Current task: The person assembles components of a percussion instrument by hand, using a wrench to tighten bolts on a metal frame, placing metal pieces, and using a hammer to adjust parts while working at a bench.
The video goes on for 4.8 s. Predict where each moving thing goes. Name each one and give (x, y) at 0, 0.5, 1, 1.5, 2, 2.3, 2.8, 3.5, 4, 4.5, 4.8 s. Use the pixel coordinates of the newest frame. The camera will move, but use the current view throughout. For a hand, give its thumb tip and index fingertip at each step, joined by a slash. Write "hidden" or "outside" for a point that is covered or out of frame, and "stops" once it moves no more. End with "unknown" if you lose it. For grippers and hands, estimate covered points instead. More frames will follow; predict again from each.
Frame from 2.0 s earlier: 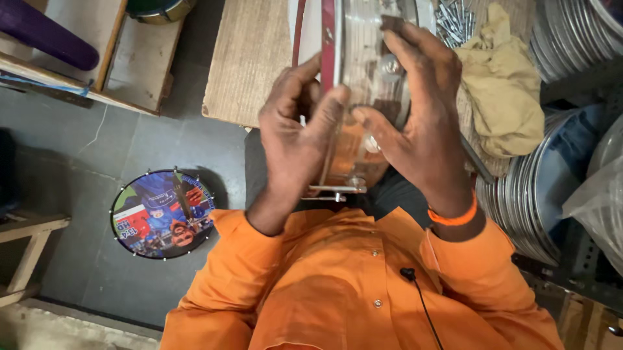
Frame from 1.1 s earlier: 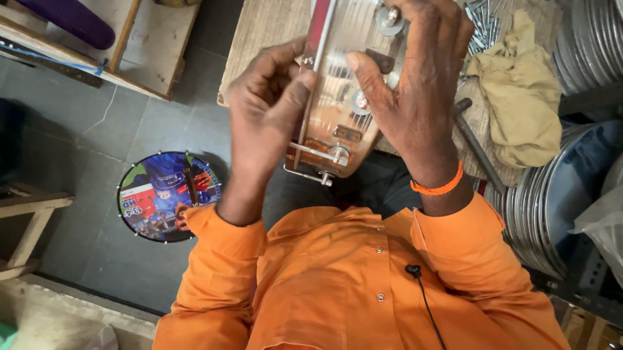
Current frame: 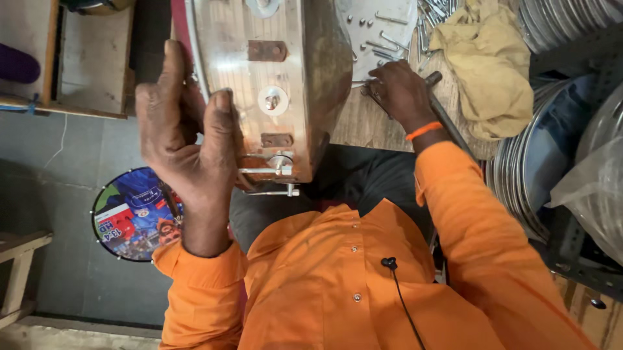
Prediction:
steel drum with red rim: (271, 87) (268, 90) (276, 105) (277, 106) (280, 110) (278, 113) (275, 110) (279, 102) (272, 93) (289, 95) (296, 92)
metal hook bolt: hidden hidden (207, 71) (252, 67) (248, 75) (243, 92) (247, 73) (256, 82) (251, 74) (270, 63) (281, 56)
left hand: (227, 92)/(172, 57) (246, 120)/(202, 84) (267, 111)/(220, 71) (264, 108)/(218, 70) (274, 109)/(219, 71) (266, 108)/(218, 81) (266, 108)/(203, 72) (255, 112)/(209, 77) (251, 105)/(204, 74) (263, 99)/(223, 60) (241, 87)/(232, 54)
right hand: (374, 83)/(370, 74) (412, 23)/(411, 3) (235, 85)/(237, 58) (278, 79)/(284, 55) (283, 68)/(294, 63) (272, 76)/(284, 75) (282, 73)/(292, 65) (295, 93)/(294, 68) (281, 90)/(292, 69) (297, 68)/(317, 62) (309, 67)/(329, 68)

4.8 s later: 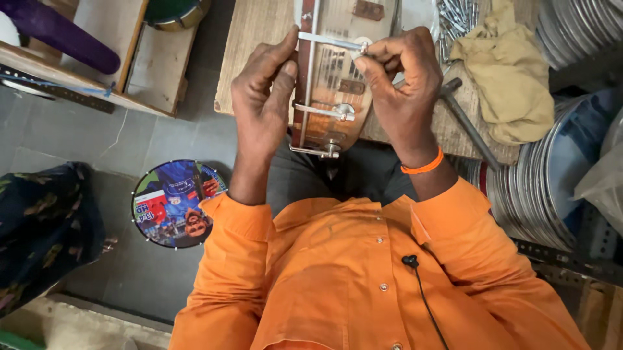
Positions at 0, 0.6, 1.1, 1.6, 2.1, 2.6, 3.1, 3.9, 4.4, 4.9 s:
steel drum with red rim: (339, 73) (335, 76) (332, 66) (317, 68) (318, 66) (318, 77) (323, 78) (325, 82) (328, 77) (330, 77)
metal hook bolt: (331, 41) (322, 42) (302, 20) outside outside hidden hidden hidden hidden hidden
small open-ended wrench: hidden hidden (406, 112) (426, 107) (472, 92) (388, 118) (391, 68) (430, 130) (458, 92) (436, 112)
left hand: (295, 66)/(293, 38) (310, 62)/(282, 29) (290, 37)/(268, 12) (275, 23)/(252, 6) (281, 25)/outside (284, 17)/(263, 26) (295, 18)/(271, 30) (292, 13)/(274, 29) (300, 10)/(279, 35) (300, 14)/(279, 29)
right hand: (352, 50)/(369, 50) (391, 63)/(398, 53) (415, 133)/(424, 122) (436, 112)/(442, 108) (503, 73)/(499, 69) (376, 121)/(390, 135) (387, 59)/(416, 19) (419, 139)/(434, 124) (480, 96)/(487, 100) (457, 87)/(468, 55)

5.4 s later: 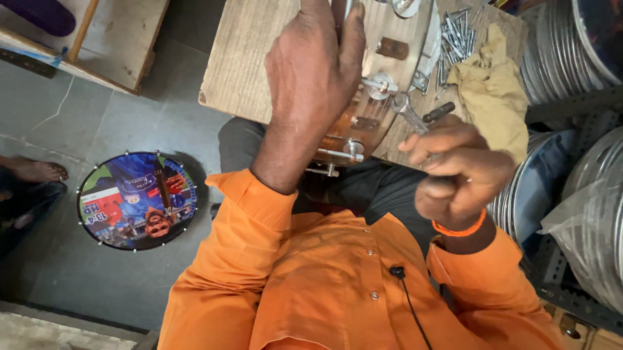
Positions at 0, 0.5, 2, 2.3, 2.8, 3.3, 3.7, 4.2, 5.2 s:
metal hook bolt: hidden (380, 3) (376, 4) outside outside outside (395, 1) (381, 3) outside
small open-ended wrench: (419, 124) (405, 128) (420, 83) (411, 133) (415, 130) (419, 127) (403, 125) (420, 149) (419, 126)
left hand: (358, 13)/(328, 14) (362, 19)/(329, 5) (358, 28)/outside (353, 23)/outside (349, 28)/(324, 9) (353, 18)/outside (359, 27)/outside (360, 24)/outside (353, 17)/outside
right hand: (426, 161)/(439, 163) (381, 177)/(408, 172) (471, 37)/(467, 29) (409, 170)/(416, 163) (438, 75)/(431, 73) (420, 143)/(427, 160) (404, 118)/(390, 111) (442, 162)/(443, 166) (439, 144)/(441, 160)

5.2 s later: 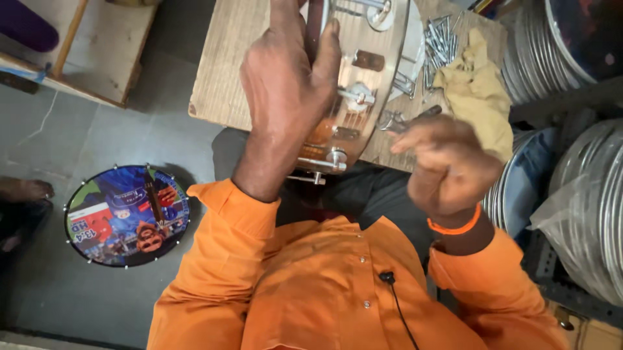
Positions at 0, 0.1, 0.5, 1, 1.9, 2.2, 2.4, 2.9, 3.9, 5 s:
steel drum with red rim: (352, 80) (357, 83) (358, 77) (357, 86) (361, 93) (360, 86) (365, 86) (357, 88) (358, 84) (362, 75)
metal hook bolt: (362, 2) (364, 2) (371, 1) (368, 8) (362, 20) (373, 15) (381, 12) (358, 5) hidden (348, 42)
small open-ended wrench: (401, 127) (394, 126) (383, 125) (435, 117) (419, 94) (400, 136) (388, 137) (411, 66) (380, 133) (408, 100)
left hand: (333, 24)/outside (331, 31)/(302, 9) (335, 25)/outside (332, 34)/(305, 19) (344, 44)/outside (340, 26)/outside (348, 28)/outside (338, 32)/outside (338, 30)/outside (327, 61)/(310, 19)
right hand: (421, 144)/(424, 159) (396, 142)/(405, 151) (360, 146)/(367, 158) (458, 127)/(457, 104) (465, 56)/(445, 51) (404, 152)/(414, 162) (367, 153)/(375, 163) (434, 28)/(414, 32) (354, 155)/(355, 162) (400, 80)/(407, 42)

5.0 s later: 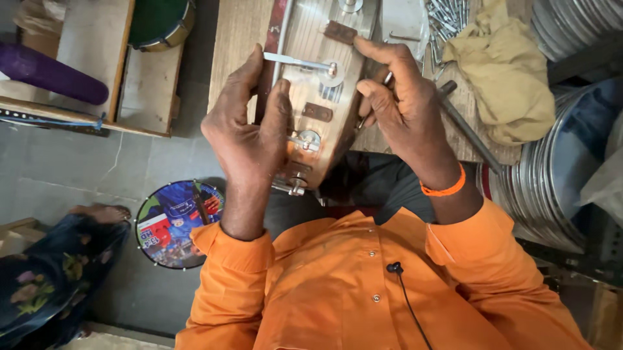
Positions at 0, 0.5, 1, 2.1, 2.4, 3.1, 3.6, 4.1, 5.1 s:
steel drum with red rim: (319, 89) (321, 90) (323, 83) (306, 78) (306, 81) (300, 86) (293, 89) (291, 87) (294, 66)
metal hook bolt: (297, 62) (298, 68) (296, 97) (271, 75) (273, 78) (270, 75) (263, 84) (265, 89) (260, 57)
small open-ended wrench: (375, 102) (376, 102) (377, 129) (354, 119) (357, 121) (362, 110) (359, 116) hidden hidden
left hand: (281, 86)/(254, 52) (285, 95)/(259, 56) (282, 113)/(260, 84) (261, 89)/(229, 53) (263, 90)/(241, 58) (262, 90)/(238, 59) (290, 109)/(223, 61) (311, 120)/(232, 61) (331, 108)/(222, 11)
right hand: (363, 84)/(360, 45) (361, 92)/(358, 54) (358, 125)/(361, 90) (339, 109)/(338, 65) (341, 112)/(341, 69) (338, 106)/(335, 67) (337, 114)/(330, 71) outside outside/(315, 3)

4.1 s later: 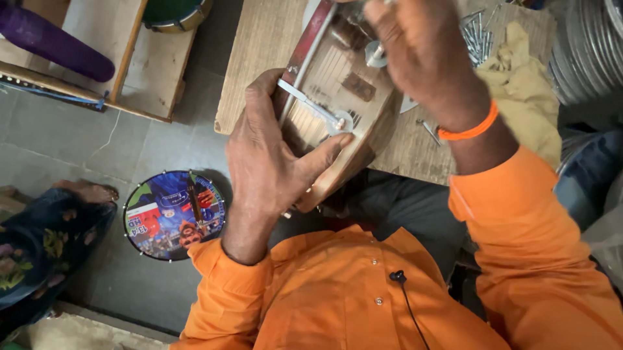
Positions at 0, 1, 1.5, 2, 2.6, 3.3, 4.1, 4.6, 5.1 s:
steel drum with red rim: (333, 102) (339, 82) (362, 75) (384, 73) (368, 78) (338, 63) (322, 64) (325, 58) (324, 66)
metal hook bolt: (308, 102) (310, 71) (312, 89) (321, 94) (300, 101) (279, 96) (270, 111) (275, 104) (267, 114)
yellow cloth rag: (521, 92) (521, 92) (521, 92) (521, 92) (521, 92) (521, 92) (553, 103) stops
left hand: (350, 139)/(277, 69) (372, 129)/(282, 20) (364, 142)/(290, 41) (372, 150)/(301, 51) (350, 160)/(285, 65) (335, 136)/(261, 74) (326, 151)/(256, 81) (335, 141)/(259, 78) (329, 152)/(243, 91)
right hand: (375, 5)/(372, 8) outside/(368, 16) outside/(423, 7) (402, 131)/(400, 122) (466, 145)/(469, 130) (505, 138)/(509, 136) (519, 68)/(534, 60) (473, 58)/(477, 55) (508, 41)/(507, 38)

